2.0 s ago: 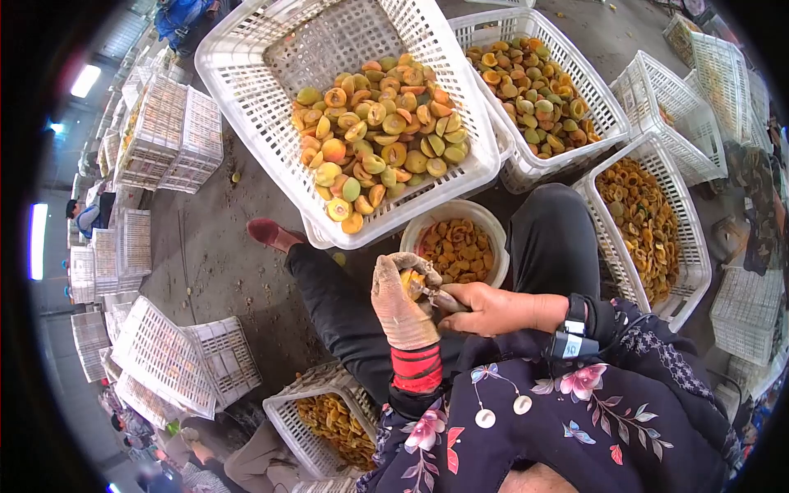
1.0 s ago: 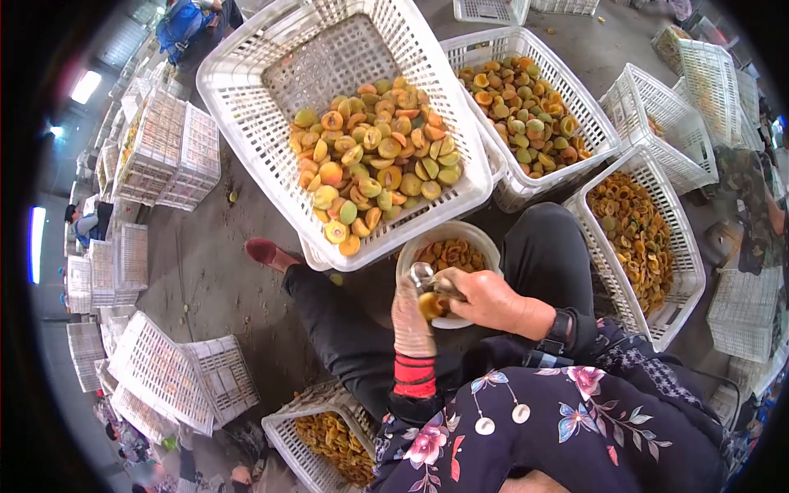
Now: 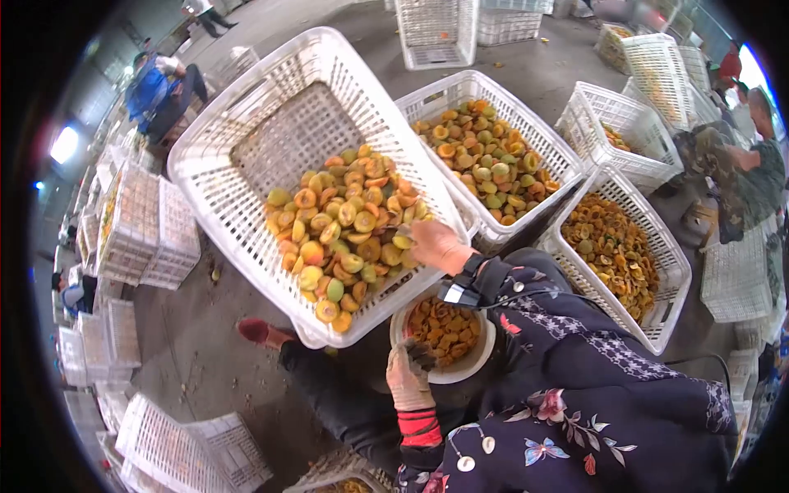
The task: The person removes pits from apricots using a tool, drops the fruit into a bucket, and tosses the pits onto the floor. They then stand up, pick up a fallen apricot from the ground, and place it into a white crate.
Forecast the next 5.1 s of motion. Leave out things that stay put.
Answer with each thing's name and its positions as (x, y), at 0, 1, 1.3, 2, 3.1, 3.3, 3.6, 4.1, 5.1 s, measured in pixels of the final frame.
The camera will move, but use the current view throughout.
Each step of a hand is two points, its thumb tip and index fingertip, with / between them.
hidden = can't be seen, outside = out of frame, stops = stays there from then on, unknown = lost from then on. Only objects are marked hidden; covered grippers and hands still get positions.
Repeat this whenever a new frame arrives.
metal pitting tool: (407, 232) hidden hidden (426, 340) (450, 356) (454, 367) (468, 366) (456, 350) hidden
yellow-orange apricot half: hidden hidden hidden (409, 344) (434, 359) (432, 358) (444, 360) (409, 355) hidden
left hand: (397, 346)/(411, 340) (410, 334)/(420, 322) (403, 334)/(411, 324) (426, 347)/(398, 331) (396, 341)/(435, 336) (396, 338)/(431, 339) (414, 335)/(448, 347) (378, 343)/(397, 331) (412, 342)/(420, 328)
right hand: (416, 248)/(420, 242) (401, 244)/(400, 234) (404, 247)/(406, 244) (442, 363)/(446, 352) (466, 371)/(469, 353) (460, 381)/(458, 363) (478, 388)/(483, 387) (479, 360)/(476, 349) (430, 246)/(427, 245)

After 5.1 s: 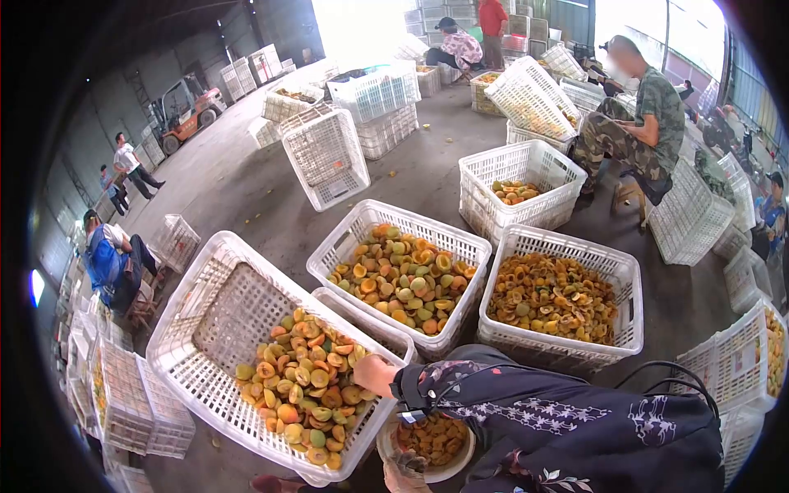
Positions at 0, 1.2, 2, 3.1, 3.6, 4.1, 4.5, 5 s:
metal pitting tool: hidden (417, 462) (419, 472) (426, 478) (430, 481) (440, 488) (426, 463) (376, 355)
yellow apricot half: hidden (398, 469) (397, 479) (403, 480) (407, 478) (394, 485) (429, 491) hidden
left hand: (391, 459)/(395, 446) (359, 471)/(372, 449) (361, 476)/(360, 457) (368, 472)/(384, 456) (372, 466)/(390, 457) (354, 487)/(368, 468) (385, 490)/(393, 468) (394, 464)/(405, 455)
right hand: (378, 378)/(375, 378) (439, 467)/(438, 453) (442, 478)/(440, 463) (439, 491)/(429, 479) (440, 488)/(429, 479) (457, 492)/(450, 481) (447, 472)/(441, 459) (379, 373)/(388, 359)

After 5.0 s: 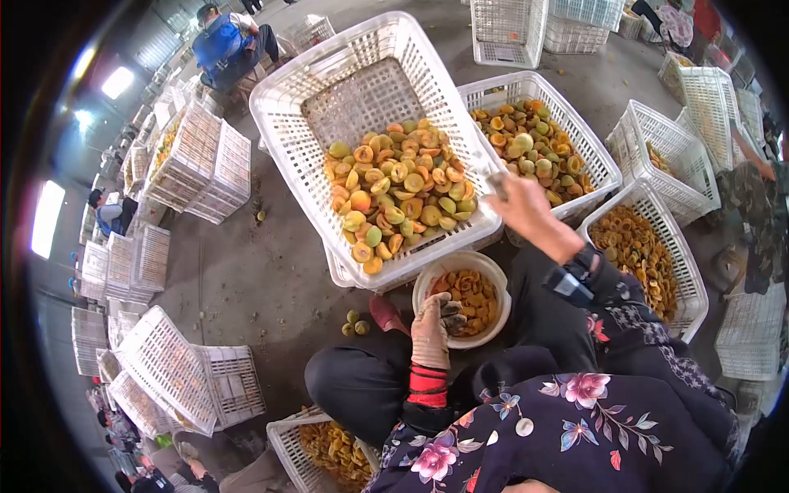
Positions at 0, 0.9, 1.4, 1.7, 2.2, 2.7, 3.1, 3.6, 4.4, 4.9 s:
metal pitting tool: (494, 181) (446, 216) (470, 285) (504, 296) (594, 249) (516, 286) (475, 321) (484, 305) stops
yellow apricot half: hidden hidden (453, 303) (460, 316) (460, 327) (443, 327) (434, 327) (442, 323) stops
left hand: (432, 296)/(446, 295) (429, 290)/(433, 279) (449, 296)/(453, 284) (455, 302)/(459, 289) (453, 308)/(458, 295) (438, 313)/(445, 300) (428, 319)/(435, 307) (433, 304)/(440, 293) stops
right hand: (486, 198)/(501, 192) (448, 238)/(455, 234) (476, 306)/(473, 295) (503, 315)/(501, 304) (593, 267)/(580, 269) (511, 310)/(512, 299) (474, 343)/(478, 329) (481, 323)/(485, 314) stops

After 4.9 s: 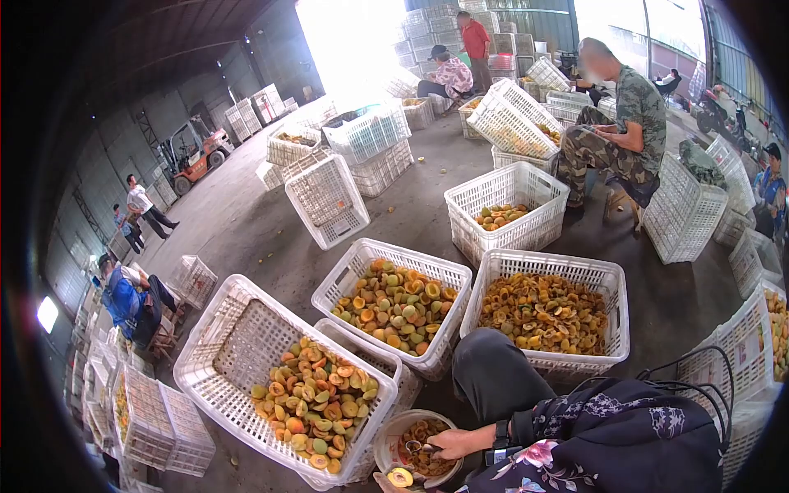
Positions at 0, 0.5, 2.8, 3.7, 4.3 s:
metal pitting tool: (424, 446) (414, 290) (415, 458) (342, 380) (341, 403)
yellow apricot half: (399, 477) (396, 477) (364, 473) hidden hidden
left hand: (379, 469)/(383, 459) (376, 479)/(382, 466) (337, 470)/(346, 461) (367, 446)/(378, 440) (376, 447)/(372, 440)
right hand: (432, 460)/(433, 449) (426, 324)/(418, 326) (431, 459)/(427, 452) (361, 394)/(361, 388) (350, 416)/(352, 407)

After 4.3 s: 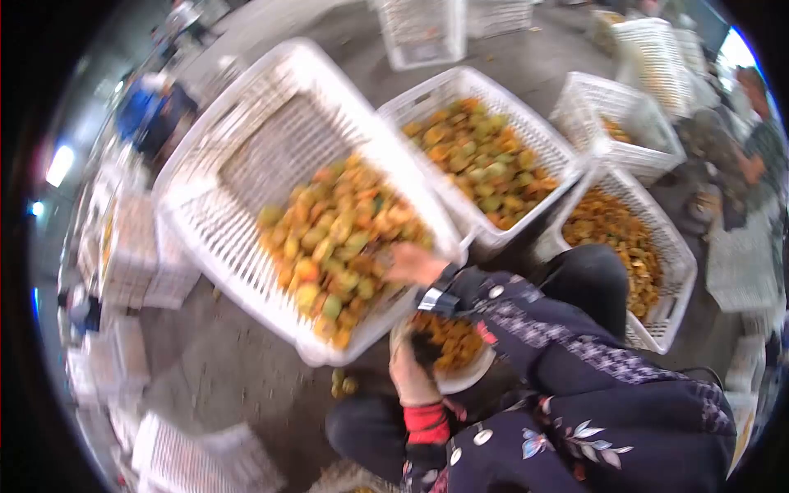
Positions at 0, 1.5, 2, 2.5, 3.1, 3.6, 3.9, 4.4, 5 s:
metal pitting tool: (380, 258) (445, 386) (434, 359) (448, 386) (459, 395) (453, 393) (461, 398) (457, 364) (451, 350)
yellow-orange apricot half: hidden (423, 388) (442, 385) (425, 386) (435, 393) (432, 391) (437, 392) (410, 388) (442, 378)
left hand: (416, 340)/(413, 326) (388, 383)/(420, 366) (416, 375)/(430, 362) (437, 376)/(419, 367) (407, 378)/(430, 373) (400, 374)/(428, 372) (414, 367)/(437, 371) (376, 379)/(392, 364) (428, 356)/(432, 345)
right hand: (387, 280)/(392, 267) (458, 403)/(459, 384) (454, 382)/(455, 361) (469, 396)/(475, 379) (468, 409)/(469, 392) (468, 416)/(460, 407) (476, 420)/(467, 419) (483, 372)/(478, 362) (467, 356)/(468, 349)

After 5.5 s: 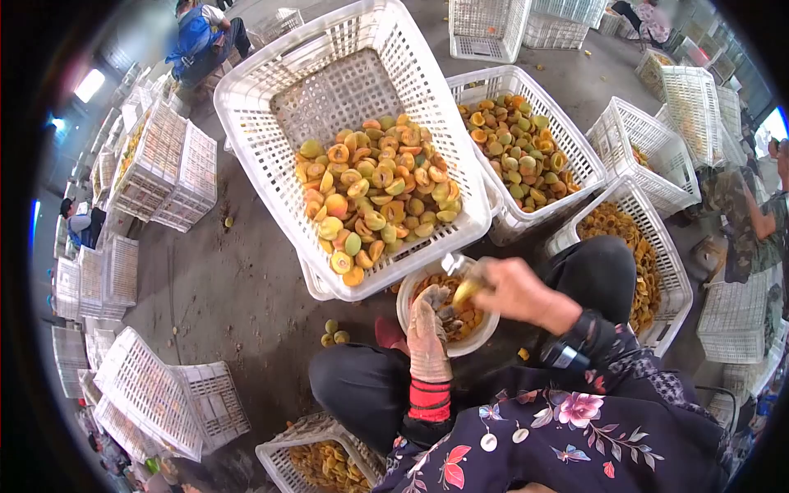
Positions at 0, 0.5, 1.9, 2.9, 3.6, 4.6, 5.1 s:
metal pitting tool: (462, 265) hidden (460, 337) (458, 335) (456, 345) (450, 346) (437, 345)
left hand: (418, 301)/(432, 286) (439, 302)/(436, 289) (407, 309)/(419, 289) (398, 306)/(437, 300) (407, 303)/(440, 301) (423, 313)/(410, 296) (435, 312)/(433, 306)
right hand: (476, 295)/(473, 278) (412, 196)/(411, 190) (470, 351)/(482, 338) (476, 348)/(482, 331) (474, 360)/(477, 343) (462, 358)/(458, 342) (447, 356)/(447, 347)

